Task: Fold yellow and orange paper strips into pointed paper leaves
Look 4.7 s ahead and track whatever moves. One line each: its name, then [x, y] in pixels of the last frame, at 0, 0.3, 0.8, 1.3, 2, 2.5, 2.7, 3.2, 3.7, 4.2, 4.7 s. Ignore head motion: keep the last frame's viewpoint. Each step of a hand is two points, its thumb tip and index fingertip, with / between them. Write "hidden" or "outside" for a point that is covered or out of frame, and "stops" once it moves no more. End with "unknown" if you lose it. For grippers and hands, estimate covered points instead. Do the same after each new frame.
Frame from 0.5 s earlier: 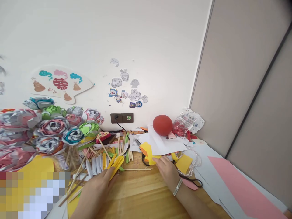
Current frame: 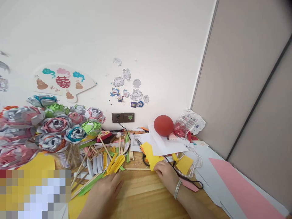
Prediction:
yellow paper strip: [156, 160] [156, 162] [158, 161] [162, 162] [135, 190] [134, 190] [135, 191] [137, 189] [138, 191] [141, 189] [141, 190]
yellow paper strip: [153, 159] [153, 162] [154, 166] stops
left hand: [119, 180]/[122, 183] [127, 192]/[128, 200] [127, 193]/[129, 202] [129, 193]/[129, 202] [134, 194]/[131, 205] unknown
right hand: [157, 169]/[153, 172] [160, 170]/[155, 173] [158, 175]/[155, 171] [165, 166]/[163, 171] [137, 218]/[139, 200] [144, 193]/[140, 196] [145, 189]/[142, 193] [144, 187]/[142, 191] [145, 188]/[143, 190] [145, 192]/[144, 189] [145, 192]/[145, 189]

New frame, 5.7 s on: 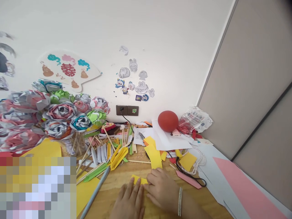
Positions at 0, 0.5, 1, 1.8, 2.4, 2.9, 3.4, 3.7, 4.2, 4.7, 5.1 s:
yellow paper strip: [143, 181] [144, 183] [144, 183] [143, 182] [144, 191] [141, 184] [141, 182] stops
right hand: [146, 191]/[147, 190] [153, 193]/[155, 195] [159, 195]/[154, 195] [156, 198]/[155, 200] [151, 185]/[144, 185] [149, 195]/[145, 198] [147, 193]/[146, 194] [146, 197]/[146, 195] [144, 194]/[145, 191] [145, 191]/[146, 191] [146, 201]/[143, 204]

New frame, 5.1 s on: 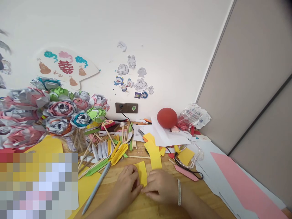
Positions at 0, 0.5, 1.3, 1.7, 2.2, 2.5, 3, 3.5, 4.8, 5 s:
yellow paper strip: [142, 175] [143, 176] [141, 177] [141, 186] [137, 177] [140, 177] [141, 178] stops
left hand: [140, 185]/[139, 187] [140, 186]/[139, 187] [131, 171]/[136, 166] [133, 178]/[145, 171] [130, 175]/[137, 164] [133, 179]/[137, 177] [131, 188]/[135, 194] [138, 185]/[138, 190] [139, 185]/[138, 186] [139, 185]/[138, 186]
right hand: [146, 193]/[143, 196] [152, 189]/[149, 191] [147, 200]/[146, 202] [144, 199]/[147, 196] [142, 191]/[142, 188] [140, 189]/[143, 192] [145, 188]/[145, 188] [146, 188]/[147, 187] [147, 200]/[146, 200] [149, 206]/[148, 205]

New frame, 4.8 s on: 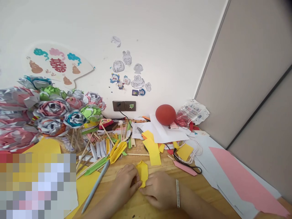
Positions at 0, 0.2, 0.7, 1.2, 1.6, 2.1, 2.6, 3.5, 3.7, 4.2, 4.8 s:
yellow paper strip: [143, 174] [142, 175] [143, 175] [142, 174] [141, 177] [141, 172] [142, 172] [141, 170] [142, 171] [143, 171] [141, 167]
left hand: [138, 182]/[137, 183] [139, 182]/[137, 183] [139, 182]/[137, 183] [136, 179]/[131, 178] [133, 174]/[140, 173] [131, 175]/[134, 176] [133, 176]/[133, 182] [133, 174]/[130, 176] [133, 175]/[129, 177] [132, 174]/[129, 177] [131, 175]/[135, 175]
right hand: [146, 196]/[145, 196] [148, 202]/[147, 201] [155, 180]/[156, 182] [148, 199]/[141, 194] [147, 197]/[147, 194] [151, 173]/[152, 174] [149, 177]/[152, 176] [142, 174]/[143, 175] [146, 178]/[141, 178] [158, 175]/[151, 178] [150, 180]/[150, 183]

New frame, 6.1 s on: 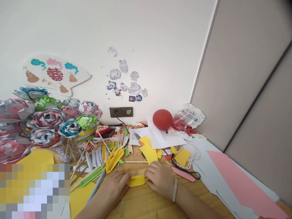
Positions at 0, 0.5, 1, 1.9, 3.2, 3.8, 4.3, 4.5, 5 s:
left hand: [126, 182]/[131, 182] [127, 182]/[128, 187] [127, 178]/[127, 183] [127, 181]/[127, 180] [129, 178]/[127, 181] [130, 185]/[128, 188] [130, 183]/[128, 190] [133, 187]/[132, 196] [129, 183]/[126, 192]
right hand: [146, 180]/[145, 180] [146, 180]/[145, 181] [144, 180]/[143, 178] [154, 180]/[147, 183] [143, 178]/[146, 176] [143, 180]/[144, 181] [144, 177]/[142, 182] [139, 184]/[140, 186] [143, 180]/[141, 181]

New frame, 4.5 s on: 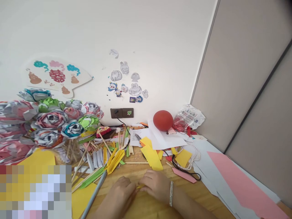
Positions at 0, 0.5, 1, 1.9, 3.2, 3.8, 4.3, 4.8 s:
yellow paper strip: [138, 186] [138, 184] [124, 163] [117, 161] stops
yellow paper strip: [153, 158] [153, 158] [153, 158] [150, 158] [136, 177] [138, 177] stops
left hand: [134, 188]/[133, 197] [130, 184]/[128, 193] [116, 169]/[115, 176] [116, 174]/[121, 175] [142, 202]/[144, 199] [139, 199]/[143, 186] [138, 200]/[144, 186] [139, 200]/[144, 184]
right hand: [140, 185]/[141, 187] [144, 181]/[142, 182] [151, 170]/[146, 169] [158, 166]/[152, 158] [147, 181]/[144, 182] [148, 176]/[146, 178] [149, 177]/[147, 180] [149, 175]/[148, 179]

